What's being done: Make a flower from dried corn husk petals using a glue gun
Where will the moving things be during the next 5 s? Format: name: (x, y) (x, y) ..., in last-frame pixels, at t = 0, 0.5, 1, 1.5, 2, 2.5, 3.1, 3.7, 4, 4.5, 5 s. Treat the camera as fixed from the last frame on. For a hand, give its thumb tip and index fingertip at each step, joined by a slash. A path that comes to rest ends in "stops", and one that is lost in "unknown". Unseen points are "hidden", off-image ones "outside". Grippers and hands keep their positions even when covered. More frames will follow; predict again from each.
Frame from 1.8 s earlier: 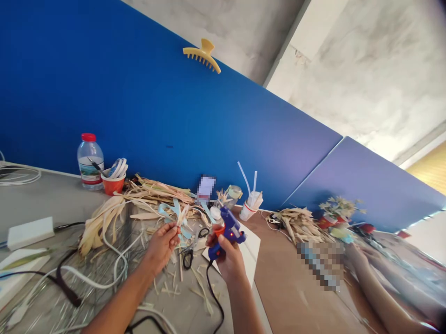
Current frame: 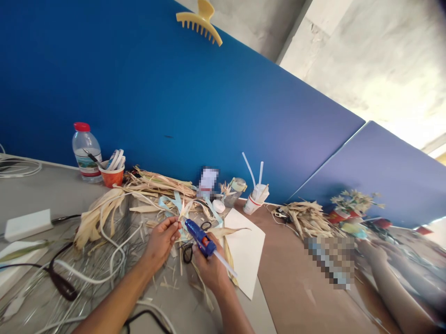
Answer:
blue hot glue gun: (201, 238) (199, 239) (198, 240) (224, 227) (247, 254) (246, 257) stops
corn husk flower: (183, 211) (184, 212) (183, 211) (182, 213) (183, 213) (182, 213) (189, 218) (191, 221) (192, 220) (192, 221) (197, 225)
left hand: (183, 223)/(181, 220) (183, 223)/(180, 221) (181, 221)/(179, 219) (181, 222)/(179, 221) (182, 224)/(180, 222) (182, 224)/(180, 222) (188, 227)/(187, 224) (190, 230)/(188, 226) (190, 229)/(190, 227) (189, 228)/(189, 229) (194, 232)/(192, 234)
right hand: (196, 246)/(197, 249) (195, 248)/(196, 250) (195, 248)/(197, 252) (217, 234)/(214, 233) (244, 260)/(245, 263) unknown

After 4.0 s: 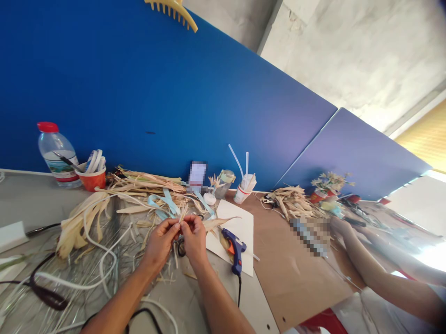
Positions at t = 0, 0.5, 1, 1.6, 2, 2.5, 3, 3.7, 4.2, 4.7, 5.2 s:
corn husk flower: (183, 215) (183, 217) (188, 220) (190, 219) (190, 221) (188, 223) (191, 225) (190, 225) (189, 227) stops
left hand: (181, 224)/(181, 223) (181, 223)/(180, 225) (186, 227)/(184, 229) (186, 227)/(187, 225) (184, 228)/(185, 227) (186, 227)/(184, 229) (188, 231)/(187, 232) (187, 233)/(185, 234) (186, 233)/(185, 235) (187, 235)/(186, 236) (184, 237)/(183, 236)
right hand: (183, 222)/(184, 220) (192, 217)/(189, 215) (193, 217)/(193, 217) (195, 216)/(195, 216) (195, 216)/(194, 216) (192, 219)/(192, 219) (197, 216)/(196, 224) (194, 220)/(194, 228) (197, 220)/(195, 227) (195, 224)/(199, 230) (204, 216)/(208, 223)

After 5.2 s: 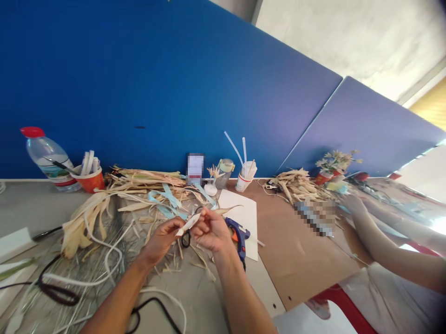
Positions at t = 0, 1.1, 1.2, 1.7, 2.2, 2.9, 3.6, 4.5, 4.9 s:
corn husk flower: (189, 224) (177, 220) (177, 220) (178, 220) (176, 221) (184, 218) (180, 224) (184, 227) (187, 228)
left hand: (184, 230)/(183, 229) (173, 218)/(173, 216) (173, 219)/(173, 217) (176, 220)/(176, 218) (179, 220)/(178, 218) (187, 226)/(185, 222) (179, 219)/(179, 219) (186, 224)/(185, 226) (187, 225)/(188, 229)
right hand: (203, 208)/(207, 215) (177, 233)/(182, 236) (176, 233)/(181, 237) (187, 222)/(180, 231) (172, 234)/(175, 238) (187, 219)/(187, 220) (182, 227)/(183, 231) (185, 223)/(188, 226) (185, 223)/(189, 227)

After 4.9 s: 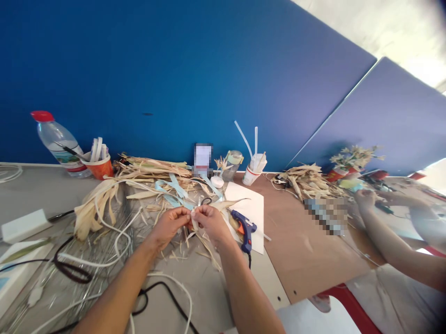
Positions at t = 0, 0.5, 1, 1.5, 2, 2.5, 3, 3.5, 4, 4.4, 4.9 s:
corn husk flower: (193, 218) (193, 218) (190, 218) (202, 210) (199, 212) (191, 219) stops
left hand: (194, 215)/(194, 218) (193, 216)/(193, 219) (190, 216)/(187, 219) (187, 213)/(184, 215) (188, 209)/(186, 206) (191, 213)/(190, 214) (192, 212)/(189, 216) (193, 213)/(191, 216) (193, 214)/(191, 219) (191, 213)/(189, 218) (188, 209)/(186, 213)
right hand: (192, 213)/(195, 217) (191, 213)/(196, 217) (191, 212)/(194, 216) (213, 195)/(215, 205) (202, 204)/(205, 208) (192, 213)/(192, 217) (195, 216)/(191, 218) (197, 216)/(193, 218) (196, 217)/(194, 220) (199, 214)/(197, 217) (203, 210)/(199, 209)

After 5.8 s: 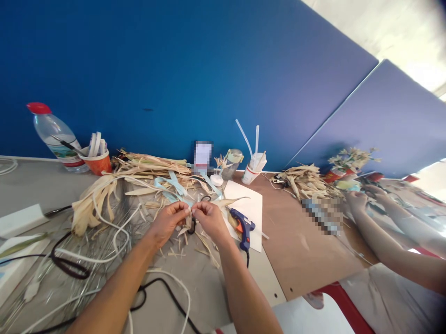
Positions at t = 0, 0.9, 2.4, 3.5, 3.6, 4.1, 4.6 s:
corn husk flower: (190, 217) (190, 217) (183, 212) (193, 204) (191, 205) (192, 204) (187, 206)
left hand: (192, 210)/(190, 213) (193, 211)/(192, 214) (182, 202)/(179, 204) (191, 208)/(191, 204) stops

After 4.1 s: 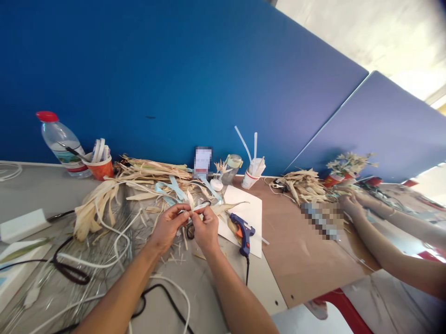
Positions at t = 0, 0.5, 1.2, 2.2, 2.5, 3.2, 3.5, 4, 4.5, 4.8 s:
corn husk flower: (192, 209) (188, 210) (195, 209) (189, 208) (191, 209) (190, 211) (186, 215) (186, 222) (188, 230) (189, 233)
left hand: (190, 212)/(190, 208) (189, 215)/(190, 210) (189, 213)/(193, 207) (190, 214)/(190, 219) (192, 217)/(194, 219) (191, 216)/(185, 229) (188, 221)/(187, 227) (185, 224)/(185, 233) (187, 228)/(186, 234) (189, 228)/(189, 237)
right hand: (193, 213)/(193, 216) (190, 215)/(190, 218) (193, 213)/(194, 212) (192, 214)/(192, 211) (192, 215)/(191, 213) (195, 217)/(193, 220) (191, 221)/(188, 224) (190, 224)/(188, 228) (191, 226)/(182, 228) (193, 228)/(186, 232)

